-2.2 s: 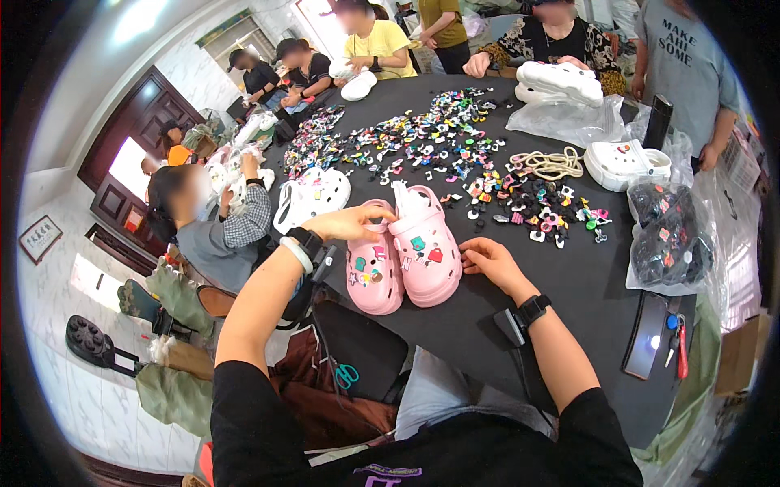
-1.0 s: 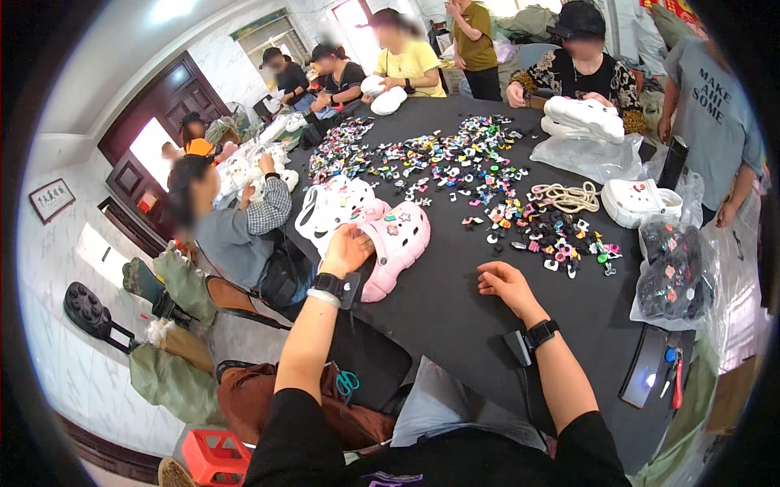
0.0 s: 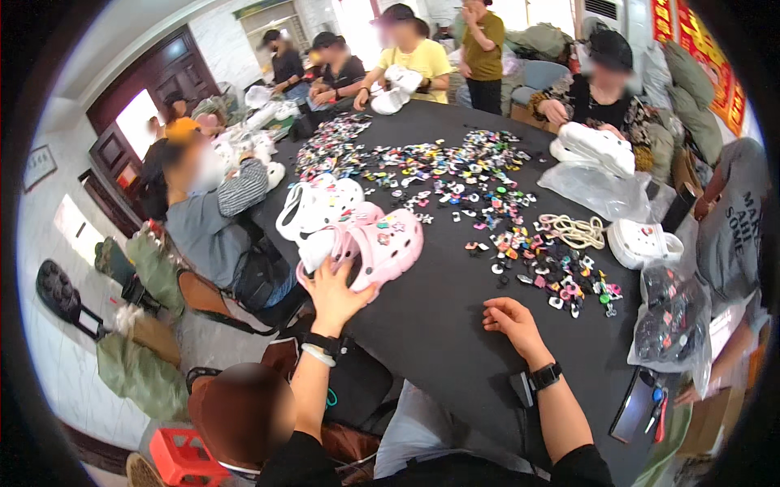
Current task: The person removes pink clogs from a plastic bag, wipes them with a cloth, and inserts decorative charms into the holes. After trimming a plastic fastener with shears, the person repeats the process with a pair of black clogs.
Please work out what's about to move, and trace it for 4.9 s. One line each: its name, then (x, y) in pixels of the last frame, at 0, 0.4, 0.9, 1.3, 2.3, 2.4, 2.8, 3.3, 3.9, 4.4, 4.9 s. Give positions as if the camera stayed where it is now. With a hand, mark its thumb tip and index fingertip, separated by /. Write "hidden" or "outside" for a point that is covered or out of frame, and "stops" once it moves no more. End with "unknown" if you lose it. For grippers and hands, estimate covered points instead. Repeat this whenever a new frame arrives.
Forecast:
pink clog: (386, 251) (357, 224) stops
pink clog with white stuffing: (341, 237) (318, 212) stops
black clog with red bow charm: (670, 332) (670, 332) (670, 332) (670, 332) (670, 332) (671, 333) (701, 335) (537, 416) (458, 354) (455, 355) (449, 319)
black clog with red glasses charm: (670, 287) (670, 287) (670, 287) (670, 287) (670, 287) (670, 283) (702, 270) (535, 292) (482, 306) (488, 318) (497, 303)
translucent plastic bag: (673, 317) (673, 317) (673, 317) (673, 317) (673, 317) (667, 317) (701, 312) (570, 348) (477, 350) (477, 361) (464, 339)
left hand: (372, 288)/(348, 262) (338, 251)/(321, 227) (373, 271)/(342, 235) (455, 359)/(460, 324) (470, 369)/(469, 340) (470, 370)/(470, 341) (479, 374)/(477, 345) (422, 356)/(452, 338) (375, 300)/(375, 285) (415, 394)/(419, 393) (389, 348)/(404, 334)
right hand: (493, 309)/(485, 304) (483, 306)/(474, 300) (477, 296)/(469, 291) (628, 446)/(625, 411) (713, 332)/(702, 338) (707, 325)/(695, 329) (742, 273)/(741, 267) (705, 276)/(689, 251) (525, 427)/(522, 414) (514, 438)/(497, 439) (427, 424)/(425, 426)

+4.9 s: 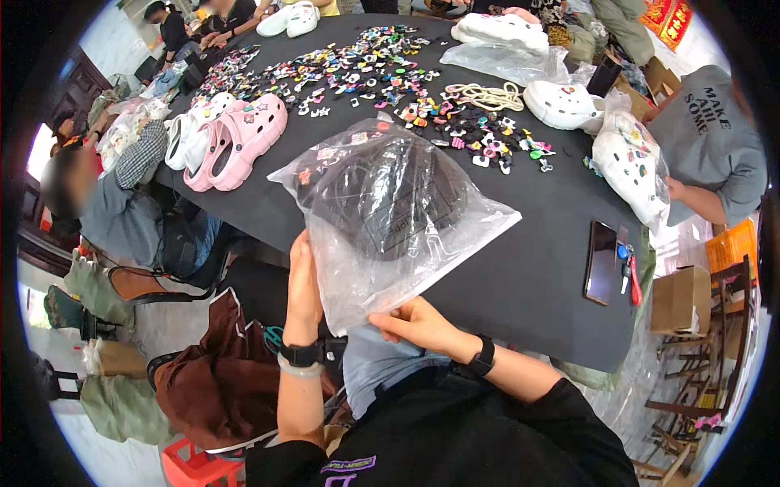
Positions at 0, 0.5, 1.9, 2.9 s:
black clog with red bow charm: (366, 201) (363, 202) (340, 210) (327, 190)
black clog with red glasses charm: (414, 173) (410, 174) (403, 197) (397, 178)
translucent plastic bag: (388, 219) (383, 221) (369, 229) (363, 212)
left hand: (305, 244)/(320, 229) (338, 325)/(350, 338) (330, 304)/(331, 289) (400, 211)/(376, 183)
right hand: (373, 322)/(373, 327) (344, 350)/(355, 360) (430, 353)/(417, 325) (480, 193)/(469, 176)

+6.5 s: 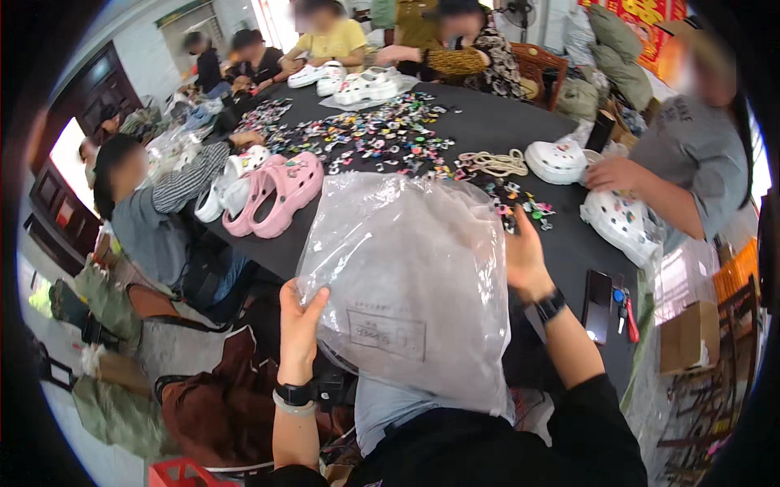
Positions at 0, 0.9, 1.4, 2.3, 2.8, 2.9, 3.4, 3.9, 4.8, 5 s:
translucent plastic bag: (406, 286) (391, 298) (396, 284) (406, 356) (380, 376) (415, 416) (333, 313) (394, 401) (384, 363) (384, 386)
left hand: (324, 290)/(309, 276) (299, 331)/(306, 324) (307, 317)/(315, 311) (299, 351)/(314, 346) (355, 412)/(375, 379) (344, 416)/(361, 395) (313, 344)/(308, 331) (324, 365)/(327, 363) (336, 396)/(335, 382) (346, 425)/(354, 418)
right hand: (514, 205)/(474, 215) (463, 223)/(460, 232) (492, 238)/(472, 248) (514, 316)/(492, 323) (438, 431)/(423, 431) (469, 402)/(430, 391) (378, 354)/(380, 310) (434, 345)/(418, 350) (434, 390)/(422, 296) (436, 421)/(412, 307)

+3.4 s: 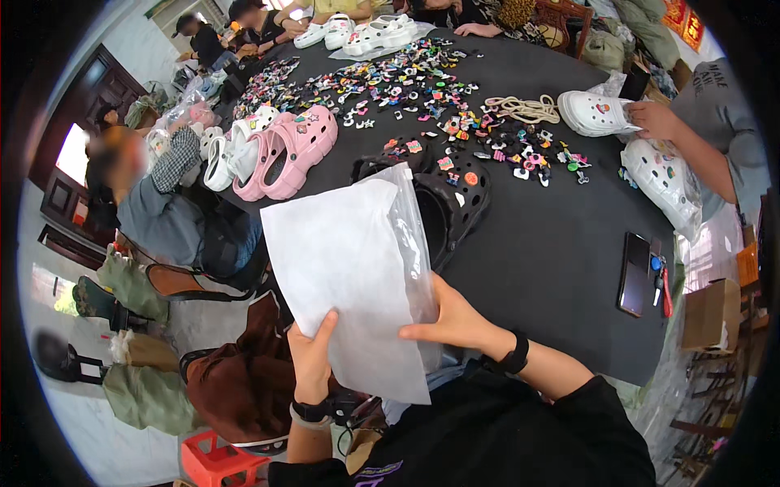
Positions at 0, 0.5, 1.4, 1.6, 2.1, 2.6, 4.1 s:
translucent plastic bag: (353, 280) (419, 376) (410, 335) (411, 360) (401, 339) (388, 337) (383, 329)
left hand: (332, 315)/(327, 300) (345, 337)/(349, 334) (358, 372)/(357, 357) (367, 407)/(377, 397) (367, 372)/(362, 333) (411, 400)/(378, 324) (348, 314)/(351, 246)
right hand: (402, 326)/(405, 275) (464, 314)/(447, 321) (464, 371)/(450, 259) (464, 403)/(439, 271) (448, 360)/(428, 318) (380, 363)/(369, 310) (389, 320)/(386, 311)

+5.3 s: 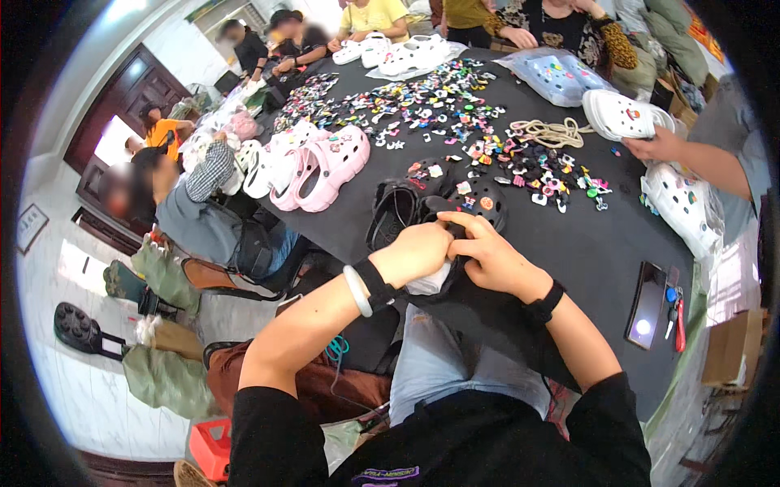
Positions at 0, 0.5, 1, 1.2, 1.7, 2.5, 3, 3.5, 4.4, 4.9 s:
black clog with red bow charm: (472, 219) (446, 243) (453, 242) stops
translucent plastic bag: (430, 274) (435, 257) (439, 247) (440, 243) (443, 233) stops
teal-handled scissors: (335, 347) (335, 347) (335, 347) (336, 345) (340, 332) (370, 300) (332, 309) (339, 337) stops
thin plastic fastener: hidden hidden hidden hidden (381, 226) (392, 230) (391, 216) (362, 196) (302, 300) (386, 466)
left hand: (444, 253)/(444, 251) (420, 291)/(441, 270) (356, 326)/(351, 319) (343, 347)/(337, 348) (339, 342)/(337, 339) (369, 304)/(382, 292) (333, 315)/(338, 310) (343, 343)/(333, 339) (358, 352)/(350, 333) (390, 475)/(390, 477)
right hand: (473, 262)/(457, 260) (477, 265)/(455, 260) (401, 257)/(388, 245) (396, 257)/(390, 241) (401, 261)/(402, 248) (400, 257)/(405, 255) (399, 253)/(398, 244) (376, 232)/(363, 223) (344, 324)/(330, 326) (369, 317)/(352, 297)

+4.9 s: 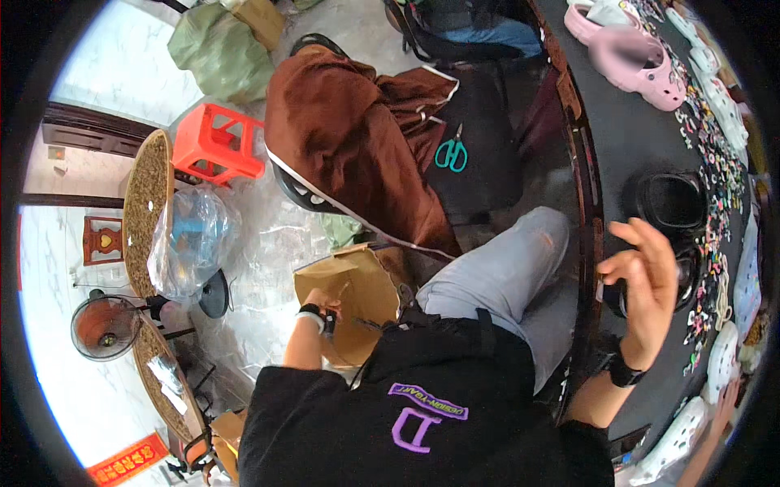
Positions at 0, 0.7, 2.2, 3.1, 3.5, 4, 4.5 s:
black clog with red bow charm: (670, 275) (670, 275) (676, 194) (656, 206) (656, 206) (656, 206) (643, 190)
black clog with red glasses charm: (668, 202) (668, 202) (661, 231) (666, 239) (665, 244) (668, 237) (665, 217)
translucent plastic bag: (682, 262) (682, 262) (706, 166) (682, 169) (682, 169) (682, 169) (670, 160)
left hand: (337, 300)/(334, 301) (570, 227)/(591, 199) (684, 149)/(708, 169) (695, 191)/(712, 191) (694, 228)/(693, 210) (700, 208)/(693, 179) (699, 187)/(692, 168)
right hand: (631, 258)/(631, 215) (686, 300)/(695, 290) (670, 273)/(674, 262) (655, 281)/(677, 266) (655, 279)/(675, 266) (658, 279)/(679, 265) (657, 269)/(673, 249)

